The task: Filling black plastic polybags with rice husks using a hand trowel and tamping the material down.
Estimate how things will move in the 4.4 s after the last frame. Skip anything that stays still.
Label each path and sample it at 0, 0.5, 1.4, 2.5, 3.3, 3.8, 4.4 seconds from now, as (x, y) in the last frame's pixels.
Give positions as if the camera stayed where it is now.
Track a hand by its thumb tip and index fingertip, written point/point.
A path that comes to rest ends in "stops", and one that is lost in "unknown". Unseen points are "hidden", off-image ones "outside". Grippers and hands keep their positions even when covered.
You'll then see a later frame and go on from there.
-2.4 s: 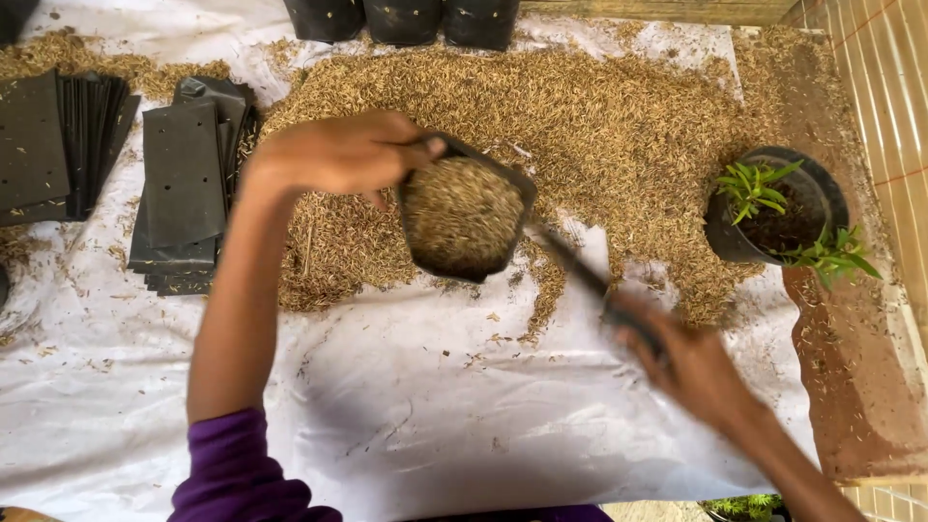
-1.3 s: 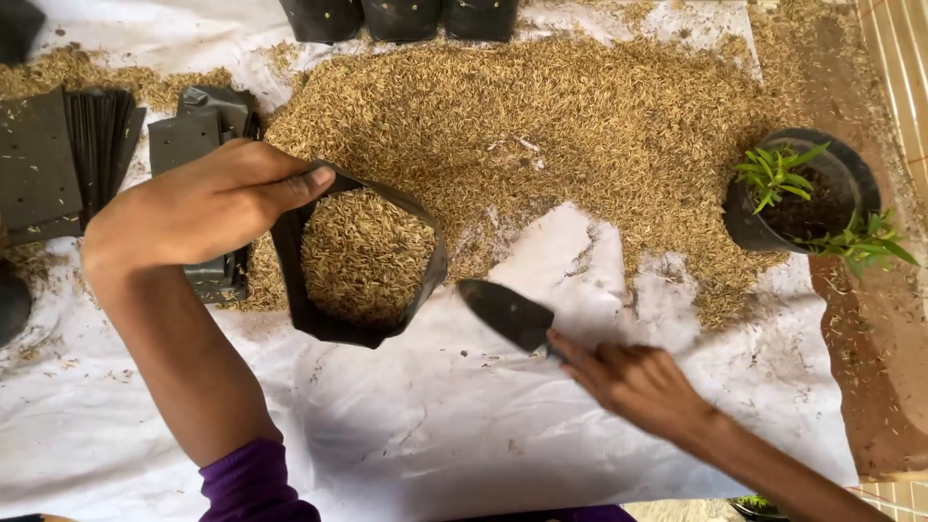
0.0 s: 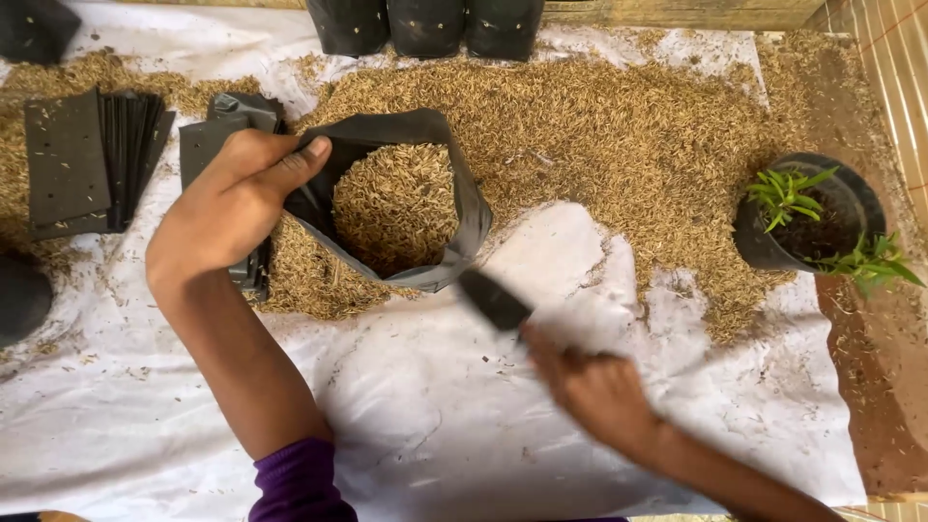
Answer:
open black polybag with rice husks: (389, 200) (365, 196) (359, 210) (340, 279) (370, 299) (486, 293) (519, 237)
black hand trowel: (515, 319) (527, 280) (552, 267) (493, 298) (478, 299) (492, 205) (508, 159)
left hand: (325, 151)/(263, 199) (288, 144)/(230, 188) (299, 150)/(246, 187) (285, 197)/(258, 216) (329, 217)/(309, 246) (469, 229)/(473, 264) (482, 209)/(485, 226)
right hand: (554, 359)/(532, 325) (544, 320)/(535, 289) (554, 304)/(561, 264) (508, 336)/(497, 303) (488, 353)/(479, 311) (505, 220)/(506, 198) (529, 129)/(533, 139)

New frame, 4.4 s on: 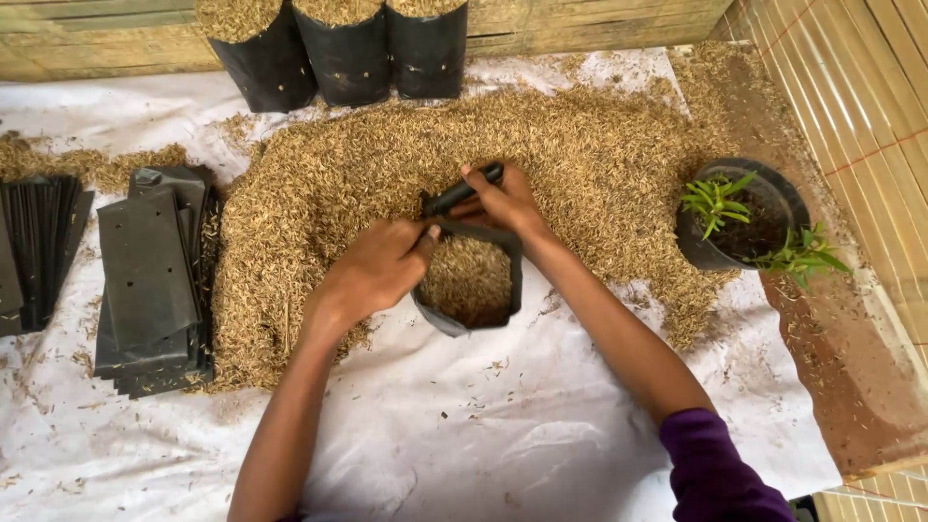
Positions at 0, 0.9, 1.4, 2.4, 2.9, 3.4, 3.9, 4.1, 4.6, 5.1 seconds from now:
open black polybag with rice husks: (468, 277) (465, 263) (461, 267) (456, 264) (448, 259) (449, 253) (448, 249) (450, 251) (445, 283) (444, 282)
black hand trowel: (450, 197) (499, 138) (509, 175) (481, 191) (491, 201) (493, 186) (594, 121) (617, 165) (552, 166) (468, 173)
left hand: (427, 255)/(433, 270) (416, 255)/(400, 284) (409, 259)/(399, 284) (403, 242)/(391, 270) (406, 232)/(404, 256) (403, 186)/(384, 249) (416, 186)/(420, 179) (415, 191)/(423, 189) (427, 244)/(417, 223) (421, 244)/(431, 251)
right hand: (465, 167)/(472, 174) (552, 80)/(548, 84) (548, 98)/(546, 95) (515, 117)/(514, 110) (521, 121)/(516, 116) (525, 107)/(533, 97) (668, 46)/(681, 45) (659, 117)/(664, 101) (573, 115)/(589, 125) (502, 125)/(512, 123)

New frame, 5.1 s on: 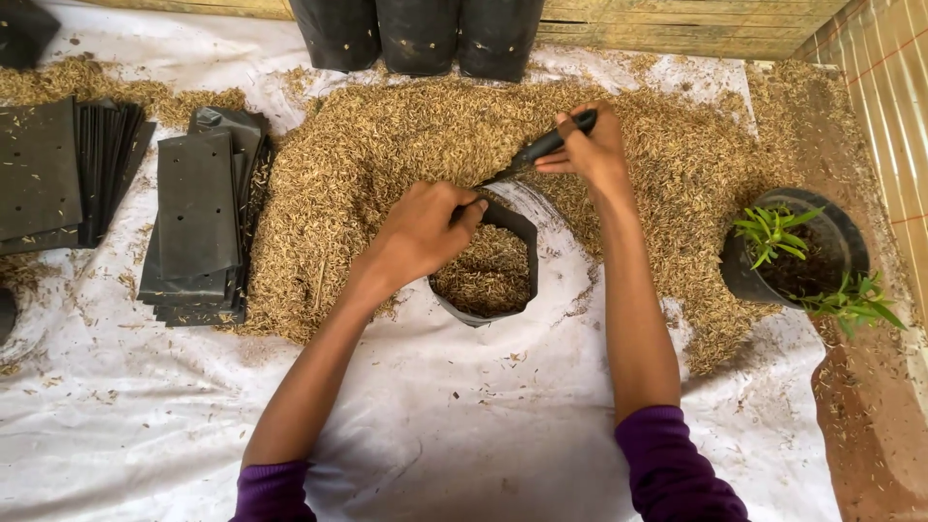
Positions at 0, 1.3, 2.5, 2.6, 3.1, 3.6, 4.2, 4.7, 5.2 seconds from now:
open black polybag with rice husks: (483, 264) (506, 258) (487, 246) (487, 246) (487, 246) (486, 252) stops
black hand trowel: (522, 160) (593, 126) (540, 180) (539, 179) (542, 177) (544, 186) (542, 183) (550, 171) (586, 153)
left hand: (467, 223)/(475, 231) (462, 212)/(453, 252) (453, 204)/(450, 241) (454, 200)/(447, 242) (451, 187)/(435, 239) (460, 188)/(432, 239) (465, 185)/(441, 234) (469, 184)/(439, 235) (472, 206)/(449, 245)
right hand: (567, 115)/(576, 115) (657, 83)/(674, 81) (575, 135)/(583, 125) (577, 131)/(587, 124) (579, 130)/(589, 122) (584, 129)/(595, 122) (589, 123)/(601, 115) (589, 110)/(610, 106) (635, 84)/(660, 76)

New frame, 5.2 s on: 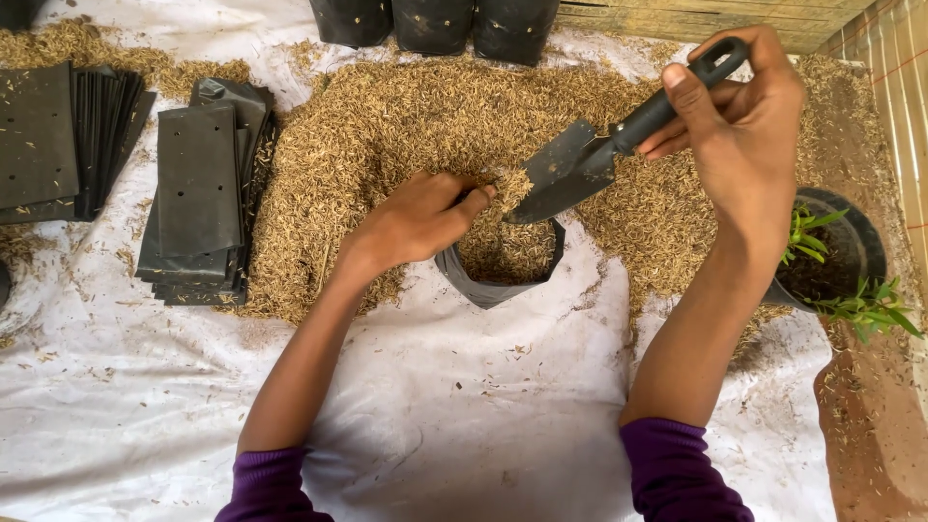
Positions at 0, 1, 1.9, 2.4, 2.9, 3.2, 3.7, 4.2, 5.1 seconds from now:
black hand trowel: (609, 146) (543, 193) (557, 194) (554, 182) (570, 150) (565, 154) (513, 177) (536, 183) (522, 191)
left hand: (485, 197)/(460, 237) (478, 191)/(458, 231) (486, 163)/(450, 222) (487, 165)/(453, 225) (461, 129)/(487, 167) (452, 148)/(488, 165) (442, 168)/(486, 167) (446, 178)/(493, 188) (449, 179)/(495, 185)
right hand: (666, 76)/(694, 68) (552, 185)/(573, 129) (573, 207)/(562, 171) (567, 188)/(567, 150) (571, 137)/(593, 110) (555, 150)/(575, 124) (506, 181)/(516, 155) (533, 188)/(547, 148) (514, 193)/(532, 178)

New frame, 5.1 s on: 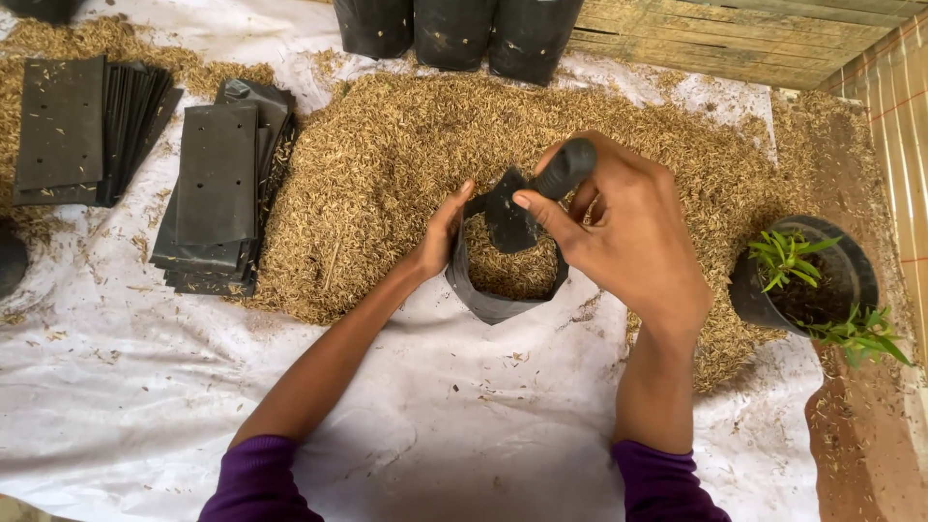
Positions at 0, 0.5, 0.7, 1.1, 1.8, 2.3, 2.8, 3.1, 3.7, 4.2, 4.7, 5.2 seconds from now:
black hand trowel: (532, 196) (533, 201) (521, 206) (522, 203) (524, 206) (545, 196) (539, 197) (546, 201) (566, 192) (543, 209) (546, 205) (559, 197)
left hand: (462, 185)/(504, 194) (456, 180)/(501, 217) (455, 181)/(470, 172) (456, 182)/(471, 175) (457, 180)/(476, 177) (453, 183)/(471, 177) (459, 179)/(501, 208) (459, 178)/(498, 208) (457, 182)/(483, 183) (461, 179)/(505, 220) (462, 180)/(504, 216) (457, 184)/(477, 177)
right hand: (524, 198)/(542, 184) (521, 188)/(550, 181) (505, 204)/(534, 196) (504, 203)/(525, 188) (511, 195)/(527, 185) (530, 164)/(560, 174) (520, 182)/(558, 196) (527, 179)/(562, 194) (548, 151)/(582, 178) (520, 180)/(552, 211) (522, 171)/(562, 218) (550, 152)/(578, 213)

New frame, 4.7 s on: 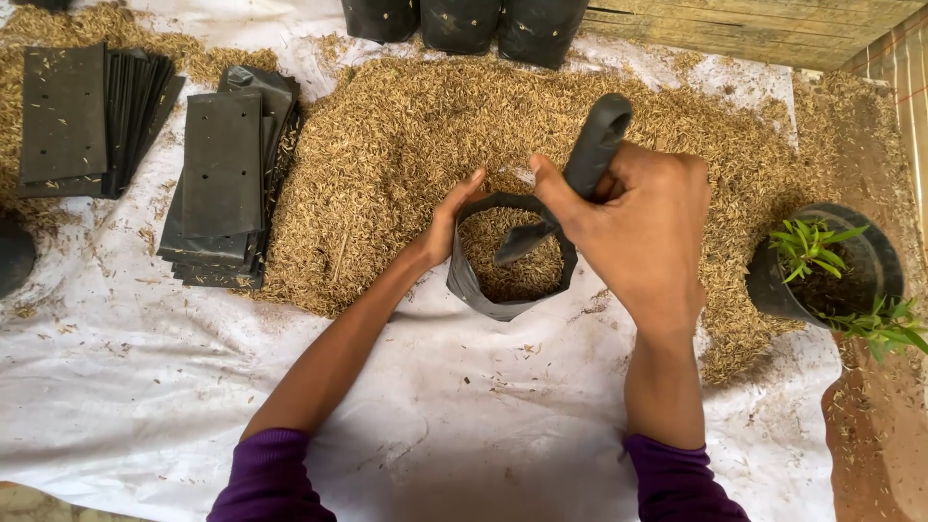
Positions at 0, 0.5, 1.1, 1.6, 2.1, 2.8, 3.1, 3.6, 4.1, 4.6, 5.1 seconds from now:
open black polybag with rice husks: (510, 257) (512, 256) (512, 257) (512, 256) (510, 257) (512, 258) (511, 257) (512, 257) (516, 253) (511, 237) (511, 237)
black hand trowel: (563, 196) (577, 188) (569, 186) (576, 181) (564, 181) (566, 174) (564, 176) (568, 172) (551, 175) (543, 164) (560, 161)
left hand: (473, 169)/(515, 206) (467, 173)/(486, 165) (475, 170)/(509, 208) (461, 174)/(483, 164) (472, 169)/(503, 180) (473, 171)/(504, 201) (474, 172)/(500, 192) (468, 171)/(483, 165) (470, 168)/(502, 204) (454, 170)/(502, 187) (456, 171)/(491, 171)
right hand: (538, 160)/(579, 209) (568, 140)/(597, 205) (538, 158)/(581, 199) (568, 141)/(585, 178) (544, 161)/(578, 187) (556, 148)/(573, 168) (548, 154)/(572, 180) (563, 151)/(570, 161) (538, 165)/(564, 176) (530, 154)/(554, 144) (555, 149)/(579, 131)

